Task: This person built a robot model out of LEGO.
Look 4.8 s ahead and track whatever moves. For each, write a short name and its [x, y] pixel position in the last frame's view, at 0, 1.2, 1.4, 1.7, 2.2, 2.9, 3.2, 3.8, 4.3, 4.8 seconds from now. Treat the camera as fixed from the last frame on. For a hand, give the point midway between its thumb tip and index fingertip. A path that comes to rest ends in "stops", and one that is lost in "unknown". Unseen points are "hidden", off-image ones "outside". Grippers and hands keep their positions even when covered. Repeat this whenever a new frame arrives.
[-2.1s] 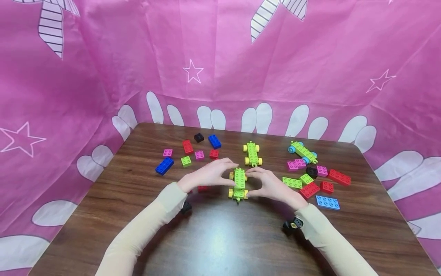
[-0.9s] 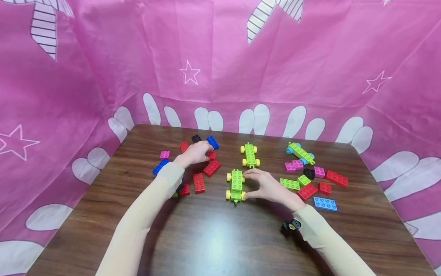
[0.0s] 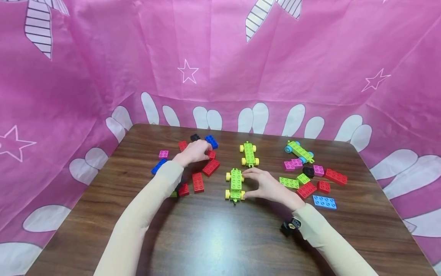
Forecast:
small red square brick: [211, 155] [221, 159] [226, 164] [233, 169] [238, 171] stops
left hand: [215, 156] [224, 161] [229, 166] [236, 172] [241, 174] stops

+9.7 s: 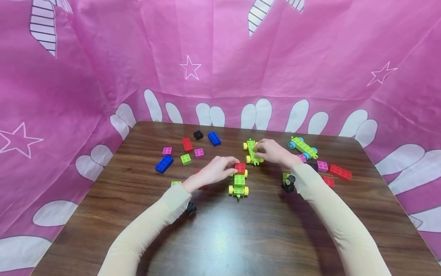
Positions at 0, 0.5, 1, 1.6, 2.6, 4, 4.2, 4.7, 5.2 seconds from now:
lime green wheeled car base with yellow wheels and a green brick on top: [239, 181] [239, 180] [237, 178] [236, 176] [236, 170] [236, 164] [236, 163] [237, 159] [237, 155]
small red square brick: [240, 167] [240, 165] [238, 164] [237, 161] [237, 157] [237, 151] [238, 150] [238, 146] [239, 142]
lime green wheeled car base with yellow wheels: [253, 152] [260, 158] [260, 160] [262, 165] [260, 164] [261, 174] [261, 175] [259, 179] [255, 183]
left hand: [243, 168] [244, 166] [242, 164] [241, 162] [241, 157] [239, 158] [239, 156] [240, 152] [240, 148]
right hand: [259, 154] [264, 160] [264, 160] [268, 164] [270, 160] [269, 172] [268, 173] [266, 175] [261, 180]

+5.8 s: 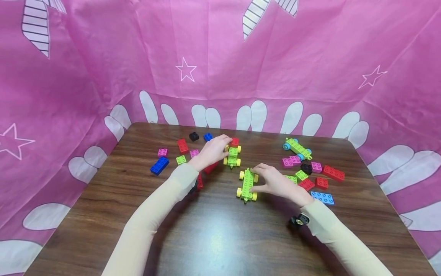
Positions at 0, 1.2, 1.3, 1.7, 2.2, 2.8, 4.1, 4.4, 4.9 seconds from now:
lime green wheeled car base with yellow wheels: [247, 186] [240, 187] stops
small pink square brick: [287, 162] [287, 162] [287, 162] [287, 162] [287, 162] [281, 164] [262, 168] [257, 171] [249, 174]
left hand: [236, 147] [239, 186] stops
right hand: [254, 182] [247, 185] [246, 185] [246, 184] [282, 160] [287, 166] [268, 170] [263, 173] [254, 177]

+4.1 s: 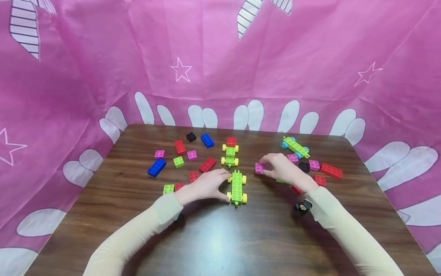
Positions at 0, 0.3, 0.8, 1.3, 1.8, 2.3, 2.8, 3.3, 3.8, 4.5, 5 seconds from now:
small pink square brick: [260, 168] [255, 171] [247, 174] [242, 177] [240, 178] stops
right hand: [266, 170] [260, 173] [252, 177] [247, 179] [245, 181] stops

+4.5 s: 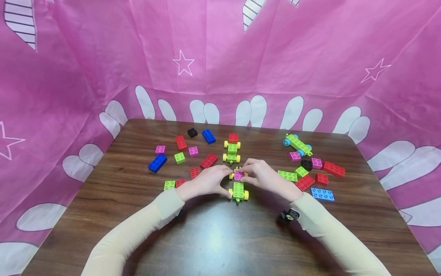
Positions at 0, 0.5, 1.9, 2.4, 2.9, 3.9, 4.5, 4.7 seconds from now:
flat lime green rectangular brick: [287, 176] [287, 176] hidden [284, 176] [272, 177] [266, 184] stops
right hand: [243, 177] [245, 177] [268, 171] [285, 178] [272, 179] [268, 186] stops

